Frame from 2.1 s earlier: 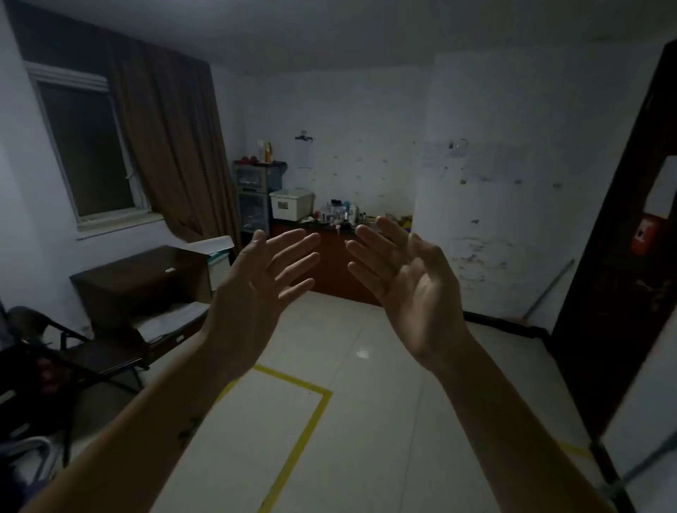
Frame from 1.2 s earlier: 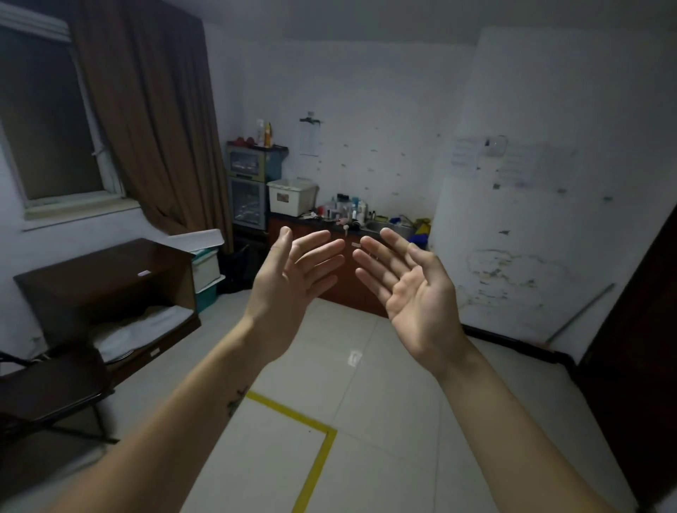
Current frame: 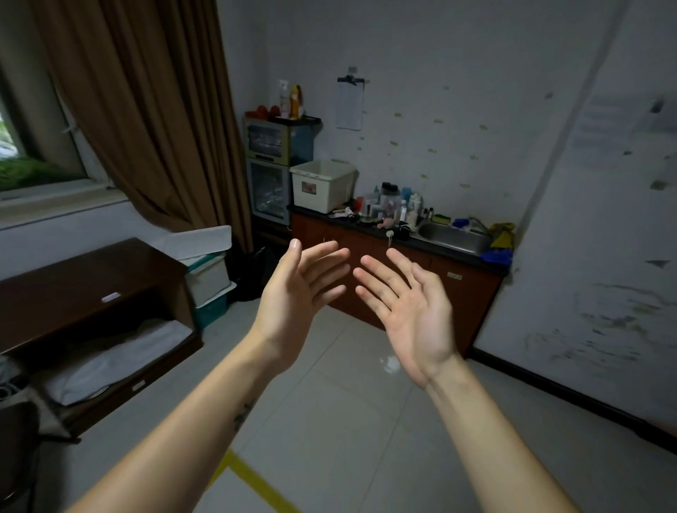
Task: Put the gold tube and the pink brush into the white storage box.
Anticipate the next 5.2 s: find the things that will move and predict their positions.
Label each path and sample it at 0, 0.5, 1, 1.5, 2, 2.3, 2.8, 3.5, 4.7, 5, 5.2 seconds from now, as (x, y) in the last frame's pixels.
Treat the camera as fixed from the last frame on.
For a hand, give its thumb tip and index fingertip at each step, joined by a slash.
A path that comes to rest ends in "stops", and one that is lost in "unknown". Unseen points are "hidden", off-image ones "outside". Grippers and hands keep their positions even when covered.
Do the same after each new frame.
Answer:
gold tube: hidden hidden hidden hidden hidden (364, 224) (364, 224) (364, 224) (363, 215) (353, 209) (346, 209)
left hand: (298, 242)/(338, 244) (281, 170)/(304, 175) (288, 154)/(305, 159) (320, 152)/(331, 157) (331, 157)/(341, 161) (336, 162)/(345, 167) (346, 174)/(352, 180) (360, 200)/(363, 205) (361, 201)/(362, 203) (358, 198)/(357, 199) (352, 199)/(352, 198)
right hand: (411, 262)/(386, 246) (340, 185)/(330, 180) (340, 170)/(335, 168) (355, 159)/(349, 159) (361, 163)/(357, 164) (362, 171)/(359, 172) (365, 181)/(363, 184) (367, 212)/(366, 213) (363, 207)/(364, 208) (361, 201)/(358, 202) (360, 210)/(359, 208)

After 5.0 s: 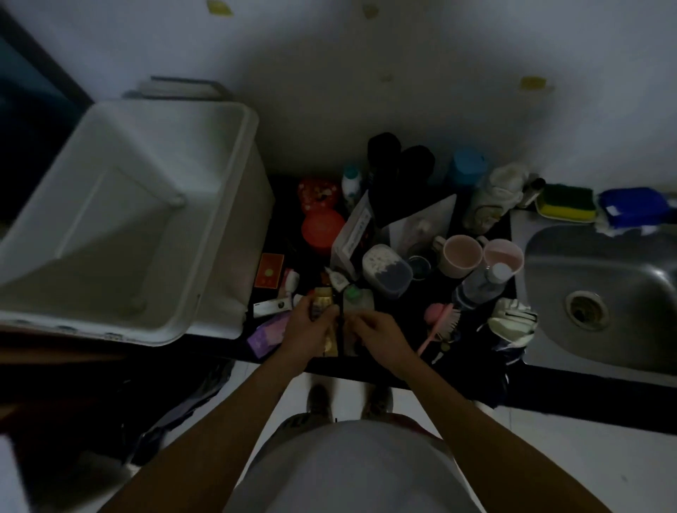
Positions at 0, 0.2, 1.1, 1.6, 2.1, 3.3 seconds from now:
gold tube: (326, 320) (306, 329) (348, 344) (371, 357) (365, 365) (172, 235)
pink brush: (440, 324) (440, 324) (440, 324) (440, 324) (445, 323) (209, 196)
small translucent green container: (352, 294) (350, 306) (363, 320) (387, 334) (385, 344) (185, 202)
left hand: (335, 305)/(329, 295) (315, 313)/(313, 306) (365, 319)/(358, 313) (393, 336)/(386, 327) (389, 343)/(384, 336) (157, 198)/(163, 197)
right hand: (352, 319)/(342, 321) (351, 315)/(342, 297) (367, 326)/(361, 316) (423, 344)/(417, 330) (427, 354)/(421, 343) (214, 215)/(217, 225)

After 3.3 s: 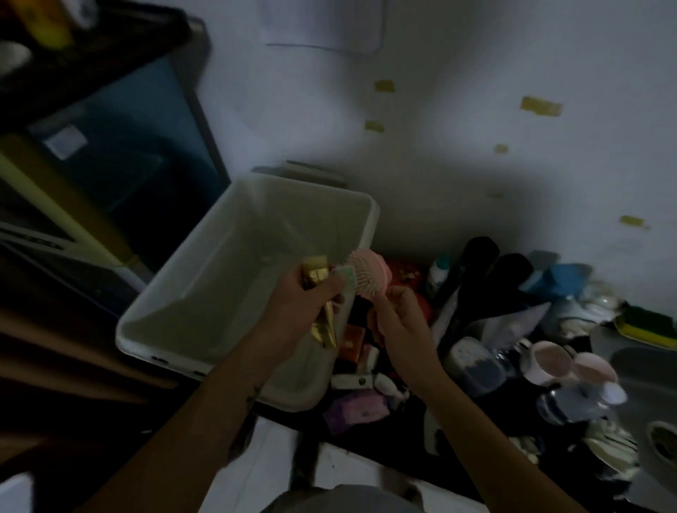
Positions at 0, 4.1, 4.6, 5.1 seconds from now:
gold tube: (320, 303) hidden (298, 259) (298, 259)
pink brush: (369, 276) hidden hidden (333, 266)
small translucent green container: (344, 277) hidden (319, 265) (319, 265)

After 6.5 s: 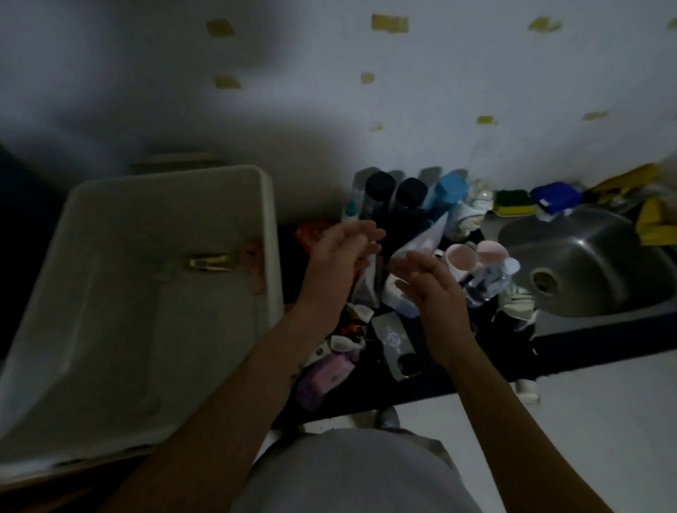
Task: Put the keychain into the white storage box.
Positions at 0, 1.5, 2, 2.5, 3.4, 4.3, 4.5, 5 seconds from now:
keys with pale tag: hidden (482, 316) (467, 326) (388, 357) (347, 368) (352, 330) (350, 305) (298, 239)
black keychain with red charm: (352, 330) (352, 330) (352, 330) (352, 330) (357, 334) (382, 306) (388, 288) (362, 238)
left hand: (359, 239)/(373, 231) (451, 335)/(455, 328) (447, 333)/(440, 327) (376, 360)/(377, 346) (353, 369)/(349, 357) (354, 320)/(345, 314) (349, 300)/(342, 289) (291, 242)/(293, 221)
right hand: (414, 276)/(405, 256) (479, 318)/(477, 314) (469, 332)/(457, 319) (428, 340)/(417, 335) (373, 345)/(362, 337) (398, 303)/(403, 299) (411, 284)/(414, 281) (377, 215)/(375, 221)

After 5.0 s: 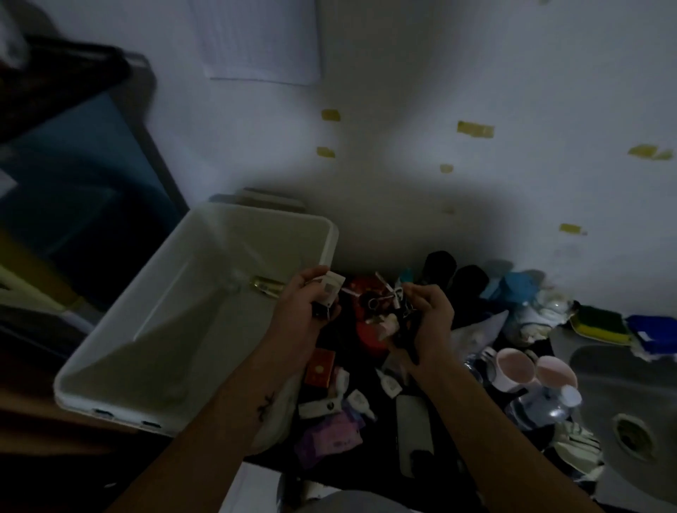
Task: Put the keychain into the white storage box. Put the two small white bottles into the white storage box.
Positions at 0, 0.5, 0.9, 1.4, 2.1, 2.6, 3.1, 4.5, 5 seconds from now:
keys with pale tag: (328, 292) (248, 281) (231, 278) (240, 280) (233, 276) (232, 280) stops
black keychain with red charm: (387, 308) (280, 267) (257, 273) (264, 285) (262, 284) (243, 279) (254, 281) stops
left hand: (322, 293)/(329, 275) (233, 268)/(231, 263) (218, 283)/(220, 269) (232, 270)/(239, 277) (222, 262)/(236, 258) (221, 273)/(240, 274) (228, 276)/(243, 275) (247, 258)/(265, 251) (319, 294)/(335, 284)
right hand: (407, 292)/(402, 296) (281, 246)/(272, 249) (254, 253)/(250, 259) (265, 270)/(261, 269) (259, 267)/(258, 267) (232, 267)/(231, 259) (241, 285)/(240, 281) (303, 264)/(300, 247) (383, 308)/(374, 293)

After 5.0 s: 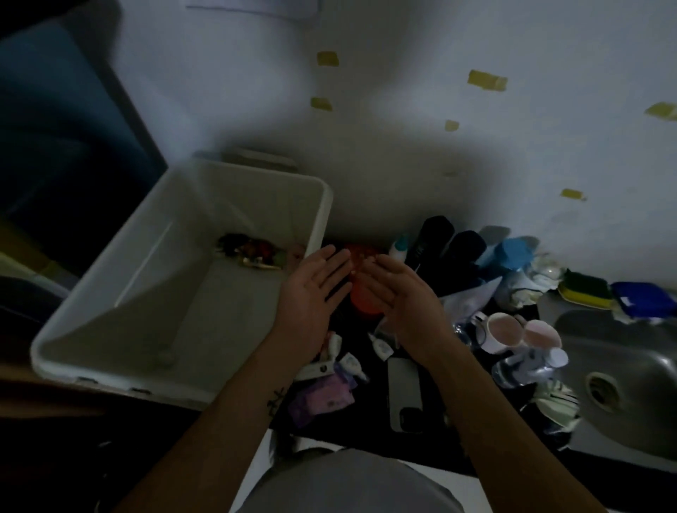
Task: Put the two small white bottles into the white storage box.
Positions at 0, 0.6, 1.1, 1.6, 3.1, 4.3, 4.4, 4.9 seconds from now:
small white bottle: (352, 366) (352, 366) (352, 368) (350, 368) (316, 389) (334, 389) (338, 390) (335, 402)
small white bottle: (333, 345) (333, 345) (333, 345) (333, 345) (338, 345) (367, 419) stops
small white bottle: (382, 347) (382, 347) (382, 347) (382, 347) (382, 347) (378, 368) (369, 387) hidden
left hand: (320, 261)/(335, 251) (331, 379)/(336, 370) (320, 401)/(325, 392) (332, 388)/(338, 382) (316, 369)/(320, 368) (340, 374)/(338, 373) (346, 381)/(342, 370) (336, 402)/(347, 392)
right hand: (386, 277)/(376, 261) (382, 368)/(375, 360) (356, 385)/(353, 373) (352, 381)/(361, 377) (342, 361)/(343, 353) (371, 370)/(373, 362) (361, 391)/(362, 372) (363, 425)/(361, 402)

